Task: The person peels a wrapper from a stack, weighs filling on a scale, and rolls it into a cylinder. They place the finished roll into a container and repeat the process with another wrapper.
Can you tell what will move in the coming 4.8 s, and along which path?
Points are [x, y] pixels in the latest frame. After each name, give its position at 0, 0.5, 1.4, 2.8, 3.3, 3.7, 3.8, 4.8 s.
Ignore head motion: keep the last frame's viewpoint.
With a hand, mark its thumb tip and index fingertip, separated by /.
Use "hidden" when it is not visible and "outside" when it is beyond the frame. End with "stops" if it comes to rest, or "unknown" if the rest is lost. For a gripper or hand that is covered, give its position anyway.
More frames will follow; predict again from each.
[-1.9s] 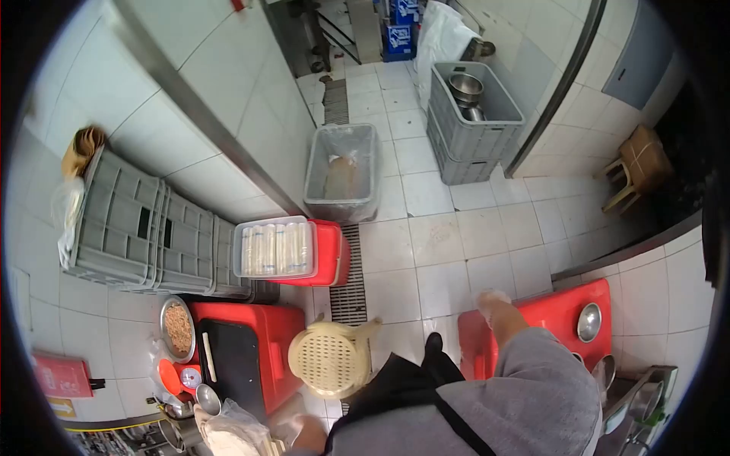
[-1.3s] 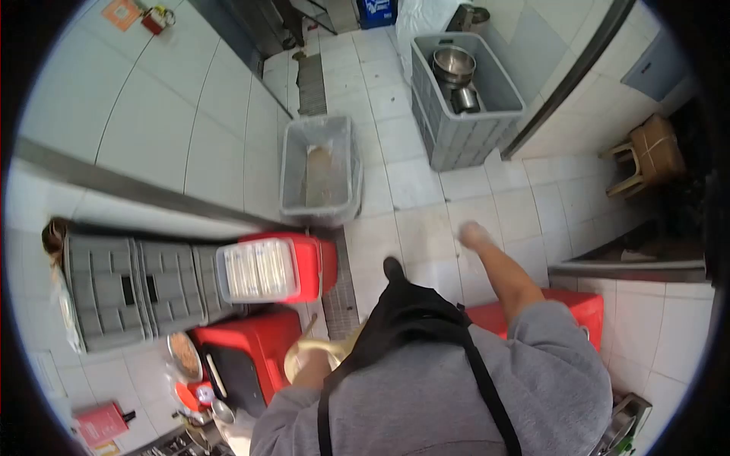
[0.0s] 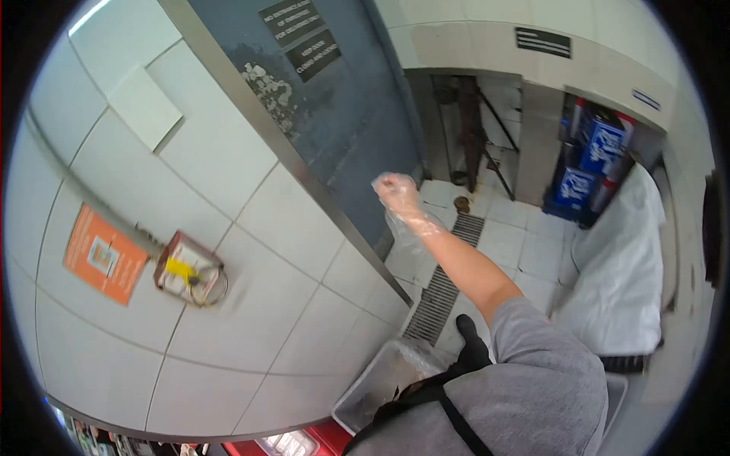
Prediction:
right hand: [378, 185]/[379, 189] [237, 77]/[239, 75] [264, 122]/[271, 121] [432, 334]/[430, 331] [410, 370]/[411, 364] [342, 441]/[344, 435] [326, 454]/[322, 453] outside

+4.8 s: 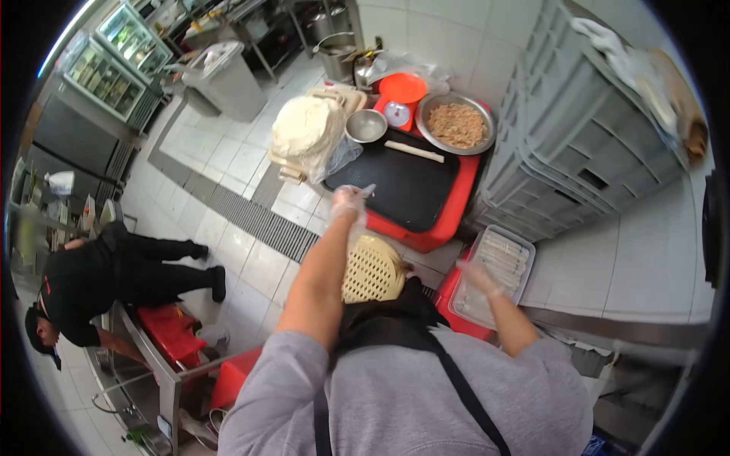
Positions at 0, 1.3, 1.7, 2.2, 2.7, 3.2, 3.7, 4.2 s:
thin round spring roll wrapper: hidden hidden hidden [315, 117] [298, 123] [397, 183] [409, 184] [412, 178]
left hand: [371, 186]/[360, 197] [302, 119]/[307, 118] [297, 120]/[305, 118] [299, 121]/[303, 120] [284, 146]/[290, 144] [291, 135]/[303, 131] [380, 186]/[378, 180] [396, 185]/[401, 184]
right hand: [464, 272]/[462, 264] [383, 177]/[383, 179] [384, 177]/[385, 181] [307, 125]/[313, 123] [287, 91]/[285, 92] [426, 193]/[429, 194] [385, 203]/[389, 197] [405, 190]/[413, 186]

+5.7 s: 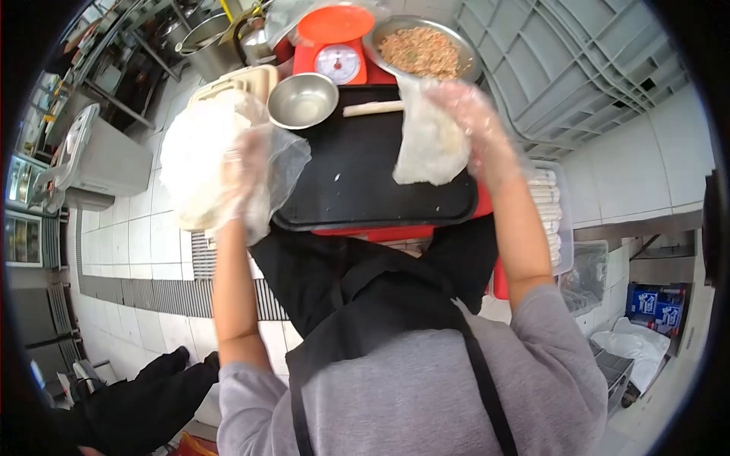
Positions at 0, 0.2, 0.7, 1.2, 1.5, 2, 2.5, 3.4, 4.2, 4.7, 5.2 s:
thin round spring roll wrapper: [431, 137] [392, 124] [378, 175] stops
portion of minced filling: hidden hidden hidden hidden [415, 68] [416, 68] [421, 33] [342, 24] stops
left hand: [258, 146]/[259, 136] [336, 175]/[334, 171] [275, 204]/[273, 202] [201, 228]/[199, 225] [409, 96]/[407, 72] [411, 84]/[408, 72] [353, 172]/[350, 151] [257, 208]/[257, 220] [206, 194]/[223, 224] [217, 199]/[233, 224] [210, 213]/[224, 234]
right hand: [440, 88]/[429, 94] [443, 86]/[436, 82] [437, 179]/[437, 173] [427, 61]/[433, 59] [409, 68]/[417, 68] [407, 66]/[410, 68] [422, 15]/[413, 22] outside [504, 157]/[502, 160] [488, 160]/[484, 156] [453, 116]/[452, 116]

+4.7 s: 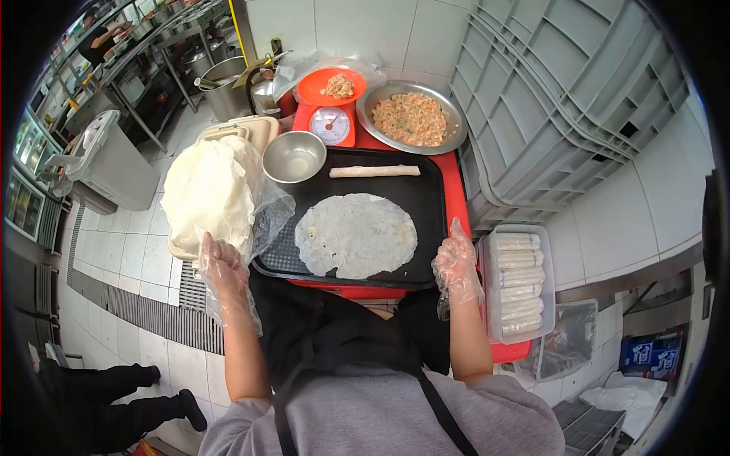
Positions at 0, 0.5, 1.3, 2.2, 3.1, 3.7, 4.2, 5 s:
left hand: [204, 234]/[214, 259] [197, 245]/[206, 266] [163, 294]/[175, 308] [170, 286]/[181, 302] [164, 290]/[176, 304] [261, 235]/[265, 237] [196, 273]/[205, 273] [226, 257]/[225, 257]
right hand: [460, 225]/[456, 222] [425, 182]/[425, 182] [345, 89]/[352, 83] [366, 80]/[375, 82] [386, 40]/[398, 43] [438, 61]/[440, 59] [425, 127]/[432, 122] [432, 109]/[436, 114]

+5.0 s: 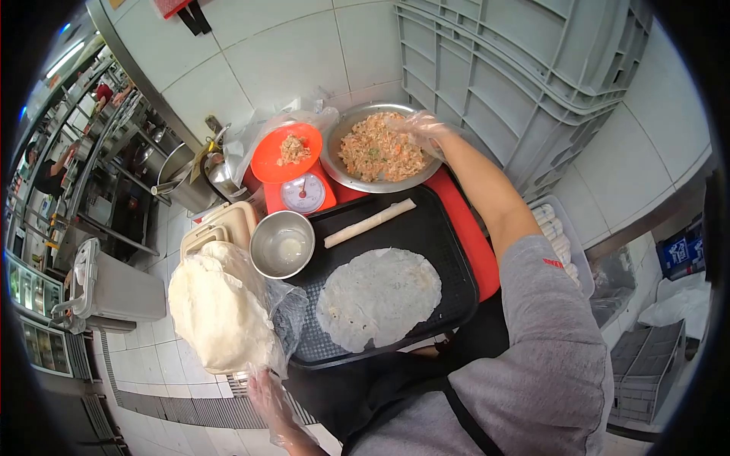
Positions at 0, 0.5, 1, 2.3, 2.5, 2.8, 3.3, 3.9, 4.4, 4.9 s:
thin round spring roll wrapper: [379, 298] [379, 298] [379, 298] [379, 298] [379, 298] [386, 293] [392, 279] [388, 282] stops
portion of minced filling: [293, 149] [293, 149] [293, 149] [293, 149] [293, 149] [293, 149] [293, 149] [292, 152] [292, 162] [370, 223]
left hand: [264, 373]/[262, 371] [257, 404]/[257, 402] [255, 401]/[259, 401] [259, 401]/[261, 400] [301, 350]/[299, 343] [339, 287]/[327, 274] [344, 272]/[336, 265] [343, 292]/[333, 292] [342, 292]/[334, 292] [324, 288]/[321, 286]
right hand: [399, 129]/[405, 132] [384, 100]/[391, 99] [400, 152]/[398, 140] [415, 174]/[420, 178] [423, 230]/[426, 229] [415, 257]/[420, 251] [425, 241]/[427, 237] [283, 133]/[290, 126] [272, 162]/[288, 158] [349, 219]/[348, 221]

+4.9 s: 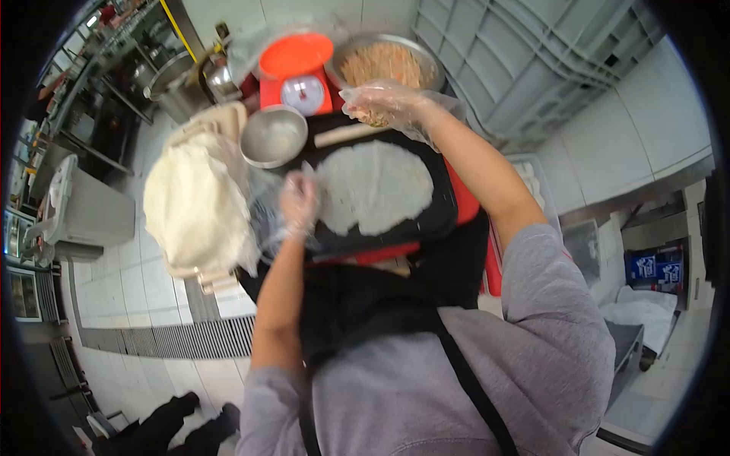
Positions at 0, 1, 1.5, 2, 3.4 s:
portion of minced filling: [370, 115] [384, 191] [374, 195] [376, 195] [396, 190]
left hand: [309, 180]/[306, 179] [379, 192]/[374, 178] [355, 214]/[346, 180] [367, 211]/[363, 192] [401, 207]/[397, 180]
right hand: [352, 106]/[349, 111] [411, 182]/[407, 177] [401, 190]/[401, 172] [390, 198]/[389, 185] [440, 163]/[437, 168]

